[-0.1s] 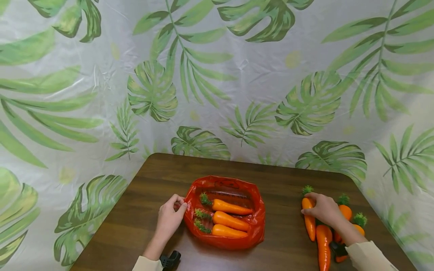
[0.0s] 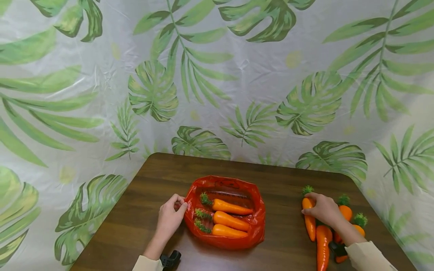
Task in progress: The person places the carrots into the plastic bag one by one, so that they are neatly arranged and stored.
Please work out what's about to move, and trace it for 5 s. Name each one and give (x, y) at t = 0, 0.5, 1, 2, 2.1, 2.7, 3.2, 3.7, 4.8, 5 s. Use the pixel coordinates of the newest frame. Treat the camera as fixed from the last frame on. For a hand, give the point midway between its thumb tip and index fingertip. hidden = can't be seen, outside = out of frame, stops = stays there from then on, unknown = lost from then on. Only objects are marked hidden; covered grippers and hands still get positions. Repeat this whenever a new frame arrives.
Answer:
orange toy carrot: (309, 216) (311, 215) (310, 211) (301, 198) (299, 196) (289, 190) (279, 184) (268, 181) (243, 180) (240, 181)
right hand: (305, 203) (306, 201) (304, 196) (297, 185) (295, 184) (284, 178) (275, 173) (264, 173) (237, 174) (234, 177)

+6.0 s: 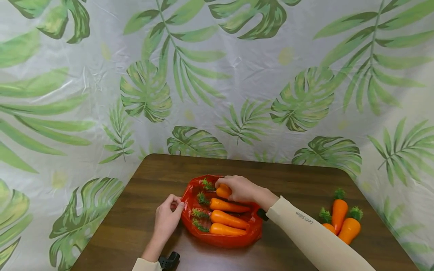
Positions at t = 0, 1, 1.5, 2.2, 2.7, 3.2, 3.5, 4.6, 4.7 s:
right hand: (225, 192) (225, 197) (221, 196) (226, 189) (240, 183) (260, 182) (278, 185) (314, 216) (315, 218)

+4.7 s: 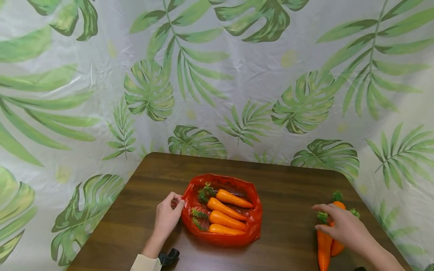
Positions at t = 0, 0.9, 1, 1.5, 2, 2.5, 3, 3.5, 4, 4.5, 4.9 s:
orange toy carrot: (324, 246) (322, 245) (321, 245) (317, 242) (316, 242) (316, 240) (314, 237) (311, 231) (305, 224) (296, 218) (290, 210)
right hand: (314, 218) (319, 231) (317, 232) (310, 229) (309, 228) (309, 226) (309, 222) (306, 215) (300, 209) (292, 202) (287, 196)

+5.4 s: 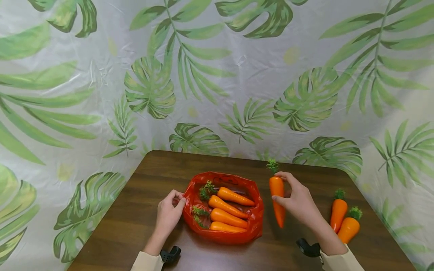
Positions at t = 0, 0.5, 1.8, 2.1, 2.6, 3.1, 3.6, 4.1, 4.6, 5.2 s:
orange toy carrot: (278, 199) (261, 192) (234, 207) (231, 211) (230, 216) stops
right hand: (276, 186) (260, 180) (230, 201) (229, 208) (228, 212) (228, 213) (231, 209) (247, 199) (272, 197) (299, 202)

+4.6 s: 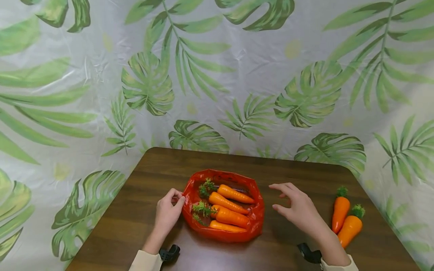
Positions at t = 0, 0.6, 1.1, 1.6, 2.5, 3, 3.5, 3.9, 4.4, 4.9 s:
right hand: (272, 196) (300, 201) (322, 210) (342, 215) (347, 219) (345, 218) (347, 220) (347, 218) (349, 216) (347, 210)

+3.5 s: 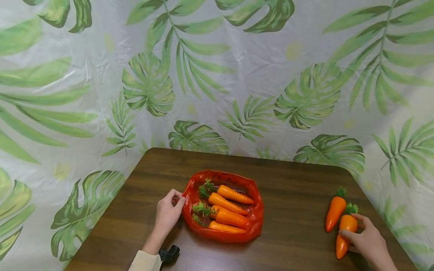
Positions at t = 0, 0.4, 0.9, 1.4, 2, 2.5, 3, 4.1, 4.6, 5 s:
orange toy carrot: (346, 234) (346, 233) (347, 231) (345, 224) (338, 215) (326, 207) (308, 199) (268, 181) (251, 178) (240, 185)
right hand: (347, 221) (346, 219) (348, 217) (346, 211) (338, 202) (326, 193) (310, 186) (268, 171) (249, 169) (237, 180)

